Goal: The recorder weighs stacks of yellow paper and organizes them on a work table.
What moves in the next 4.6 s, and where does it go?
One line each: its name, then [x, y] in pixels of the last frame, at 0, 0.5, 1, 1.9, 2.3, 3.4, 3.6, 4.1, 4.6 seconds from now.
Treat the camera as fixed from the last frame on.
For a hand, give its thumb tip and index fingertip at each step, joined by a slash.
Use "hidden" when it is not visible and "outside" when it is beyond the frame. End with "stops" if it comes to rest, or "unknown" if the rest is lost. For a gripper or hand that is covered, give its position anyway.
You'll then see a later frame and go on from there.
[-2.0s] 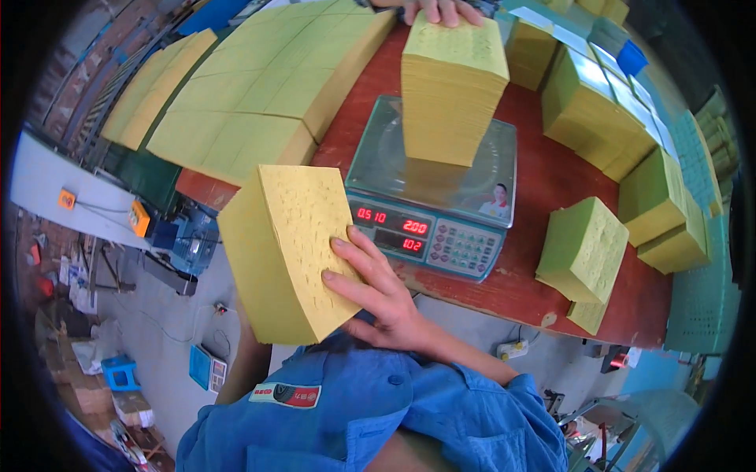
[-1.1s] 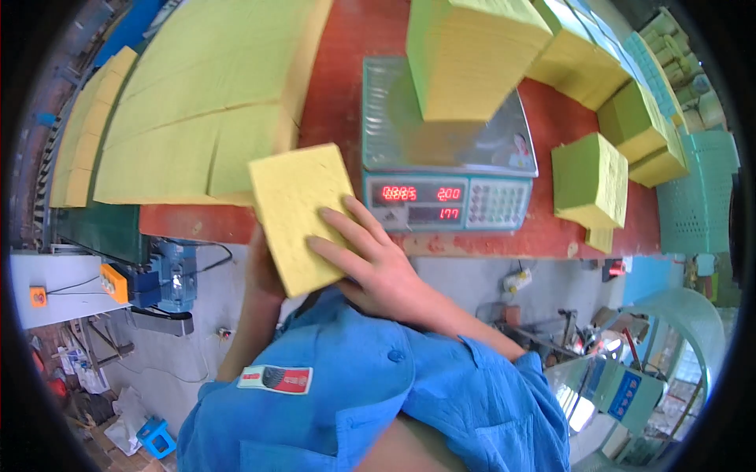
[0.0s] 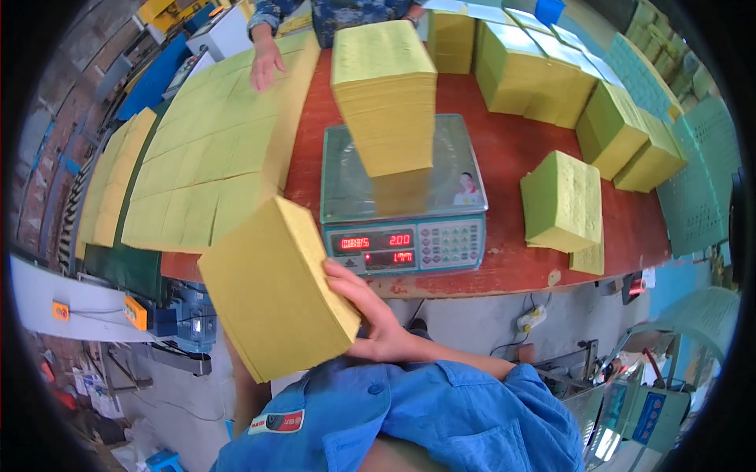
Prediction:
thick stack of yellow paper: [279, 289] [335, 263] [438, 250] [536, 282] outside hidden hidden hidden hidden
left hand: [235, 303]/[245, 281] [382, 257]/[389, 232] [433, 252]/[446, 243] [514, 200]/[484, 183] [498, 238]/[472, 229] outside outside outside outside
right hand: [334, 342]/[326, 284] [423, 351]/[427, 280] [483, 315]/[479, 278] [527, 250]/[519, 242] [541, 228]/[541, 214] [280, 444]/[284, 439] [263, 460]/[267, 457] [249, 436]/[252, 437] [260, 414]/[262, 414]

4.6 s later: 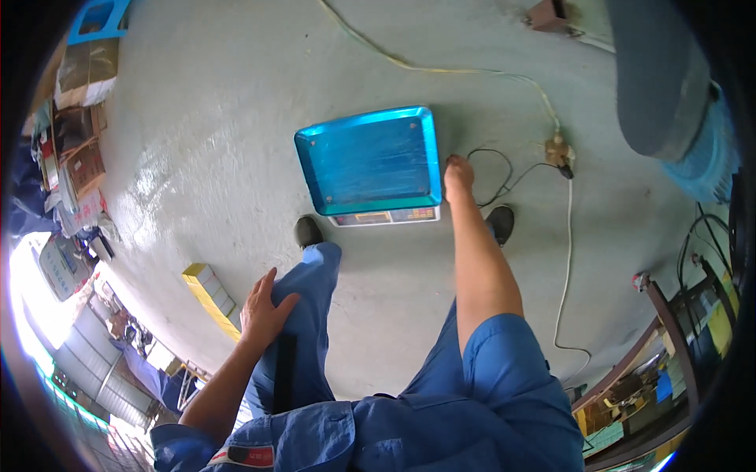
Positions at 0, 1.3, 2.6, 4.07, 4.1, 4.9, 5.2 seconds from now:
digital scale with blue tray: [370, 166] [369, 169] outside hidden hidden hidden hidden
left hand: [296, 298]/[273, 269] [296, 152]/[323, 154] unknown
right hand: [447, 159]/[444, 158] [435, 140]/[424, 147] outside outside/[627, 471] outside/[629, 470] unknown

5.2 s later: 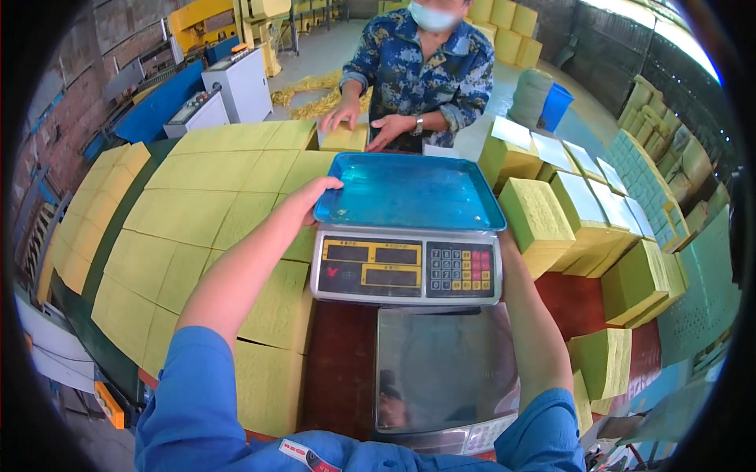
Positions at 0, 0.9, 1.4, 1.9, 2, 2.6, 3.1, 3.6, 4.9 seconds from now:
thick stack of yellow paper: [582, 404] [582, 404] [582, 404] [582, 404] [582, 404] [582, 404] [582, 404] [582, 404] [574, 443]
digital scale with blue tray: [408, 228] [383, 222] [417, 233] stops
uneven stack of embossed yellow paper: [601, 361] [601, 361] [601, 361] [601, 361] [601, 361] [601, 361] [601, 361] [602, 361] [627, 385]
thin stack of yellow paper: [602, 405] [602, 405] [602, 405] [602, 405] [602, 405] [602, 405] [602, 405] [627, 371] [636, 385]
left hand: [342, 183]/[346, 193] [336, 173]/[329, 158] [272, 349]/[270, 318] [529, 388]/[537, 370] [528, 370]/[528, 355] [545, 404]/[533, 378] [578, 372]/[565, 340] [599, 328]/[580, 331] [535, 450]/[521, 427]
right hand: [486, 203]/[470, 208] [479, 220]/[467, 227] [573, 426]/[575, 417] [565, 456]/[565, 452] [554, 466]/[553, 463] [582, 442]/[591, 429] [582, 423]/[582, 415] [601, 389]/[608, 378] [557, 447]/[541, 442]

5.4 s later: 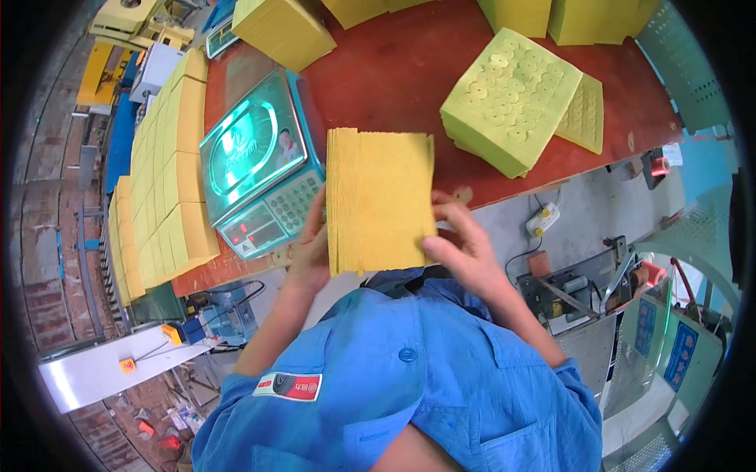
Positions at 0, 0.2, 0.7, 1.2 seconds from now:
thick stack of yellow paper: [379, 201] [397, 197] [401, 196] [407, 160]
left hand: [341, 223]/[331, 186] [368, 223]/[355, 182] [355, 205]/[369, 190] [336, 183]/[365, 146]
right hand: [425, 241]/[423, 217] [440, 230]/[448, 202] [460, 197]/[449, 181] [446, 216]/[448, 200]

